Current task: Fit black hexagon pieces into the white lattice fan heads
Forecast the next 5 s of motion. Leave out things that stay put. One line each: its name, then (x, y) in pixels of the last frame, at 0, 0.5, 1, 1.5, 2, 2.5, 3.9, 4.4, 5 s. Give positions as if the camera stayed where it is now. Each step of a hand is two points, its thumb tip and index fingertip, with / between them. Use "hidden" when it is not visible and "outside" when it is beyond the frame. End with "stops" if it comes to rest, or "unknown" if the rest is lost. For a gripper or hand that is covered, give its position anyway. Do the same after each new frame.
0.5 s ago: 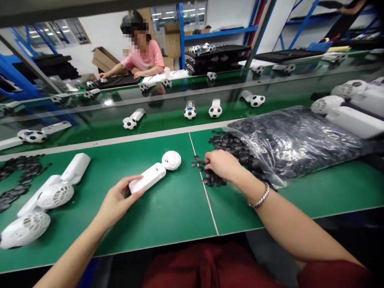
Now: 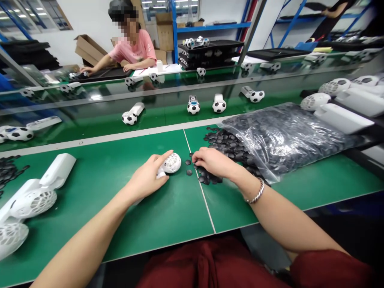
white handheld fan with lattice ball head: (162, 169) (163, 173) (163, 173) (162, 172) (159, 173) (155, 172) (156, 164) (161, 162) (159, 160)
small black hexagon piece: (194, 162) (175, 173) (175, 175) (175, 172) (173, 171) (167, 175) hidden hidden hidden
left hand: (166, 174)/(172, 151) (170, 179)/(169, 154) (170, 178)/(169, 154) (175, 174)/(170, 156) (170, 174)/(167, 156) (159, 174)/(169, 156) (175, 181)/(173, 160) (172, 185)/(176, 162) (176, 179)/(177, 166)
right hand: (197, 162)/(193, 163) (179, 173)/(175, 173) (179, 174)/(178, 175) (177, 172)/(180, 172) (186, 166)/(189, 167) (188, 170)/(186, 173) (186, 163)/(186, 162) (181, 173)/(179, 174) (175, 175)/(175, 174)

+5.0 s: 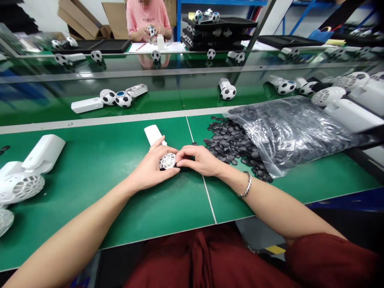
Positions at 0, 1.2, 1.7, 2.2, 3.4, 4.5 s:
white handheld fan with lattice ball head: (161, 149) (170, 154) (171, 152) (174, 151) (175, 150) (119, 89)
left hand: (179, 170)/(179, 156) (175, 178)/(176, 154) (168, 176)/(176, 157) (163, 172)/(172, 152) (169, 170)/(172, 153) (122, 84)/(120, 75)
right hand: (178, 165)/(178, 165) (195, 151)/(193, 152) (193, 149)/(193, 148) (188, 154)/(182, 152) (180, 162)/(180, 162) unknown

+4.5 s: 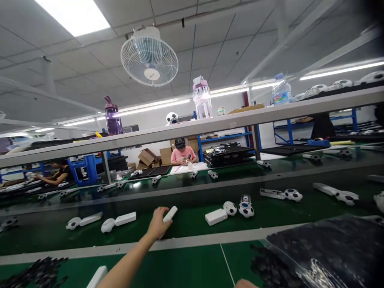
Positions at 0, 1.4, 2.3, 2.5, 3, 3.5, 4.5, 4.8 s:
white handheld fan with lattice ball head: (167, 218) (182, 220) stops
white handheld fan with lattice ball head: hidden (162, 220) outside outside outside outside outside outside
left hand: (169, 216)/(169, 209) (167, 261)/(174, 233) outside outside outside outside outside outside

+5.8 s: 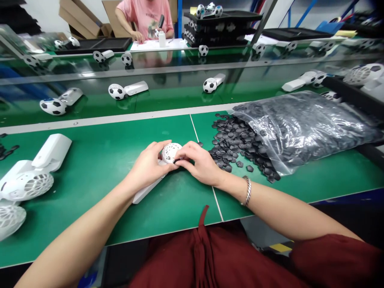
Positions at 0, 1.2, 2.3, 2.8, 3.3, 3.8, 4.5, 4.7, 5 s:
white handheld fan with lattice ball head: (166, 158) (167, 154) (167, 153) (169, 150) (170, 150) (172, 148) (173, 150) (175, 149) (177, 149)
left hand: (178, 166)/(173, 143) (158, 158)/(178, 144) (181, 169)/(178, 145) (177, 173)/(181, 149) (182, 175)/(182, 152) (184, 168)/(185, 156) (184, 172)/(180, 151) (175, 170)/(180, 151) (176, 170)/(180, 152)
right hand: (179, 162)/(177, 159) (191, 159)/(186, 160) (198, 142)/(201, 143) (200, 147)/(199, 145) (188, 163)/(185, 164) (180, 168)/(187, 163) (204, 141)/(202, 138) (195, 150)/(190, 149) (185, 160)/(184, 161)

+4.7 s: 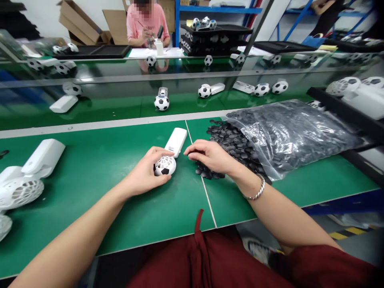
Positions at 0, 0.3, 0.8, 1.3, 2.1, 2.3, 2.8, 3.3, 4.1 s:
white handheld fan with lattice ball head: (170, 154) (172, 155) (174, 157) (173, 155) (174, 155) (176, 156) (177, 155) (177, 153) (223, 89)
left hand: (169, 176)/(175, 156) (170, 175)/(175, 158) (172, 172)/(173, 159) (175, 170)/(172, 160) (174, 171)/(173, 162) (173, 172)/(173, 162) (173, 172)/(173, 162) (174, 170)/(173, 162) (178, 113)/(168, 99)
right hand: (190, 155)/(185, 155) (179, 165)/(178, 166) (174, 171)/(175, 169) (174, 169)/(176, 167) (173, 169)/(176, 169) (173, 168)/(177, 168) (173, 166)/(177, 167) (172, 167)/(178, 169) (212, 146)/(208, 145)

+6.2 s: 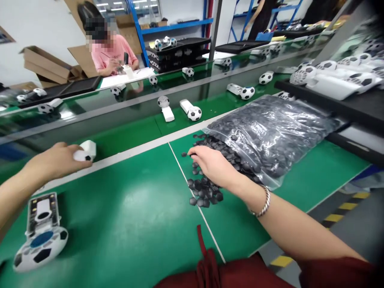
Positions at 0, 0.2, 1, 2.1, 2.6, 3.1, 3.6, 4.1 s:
white handheld fan with lattice ball head: hidden (125, 182) (168, 201) (166, 200) (156, 202) (157, 198) (155, 199) (154, 199)
small black hexagon piece: hidden hidden (176, 191) (174, 207) (164, 207) (159, 210) hidden hidden
right hand: (195, 157)/(188, 157) (186, 170)/(185, 172) (179, 192)/(177, 193) (176, 209)/(176, 190) (196, 172)/(195, 172) (182, 195)/(176, 196) (176, 209)/(175, 211) (172, 210)/(179, 205)

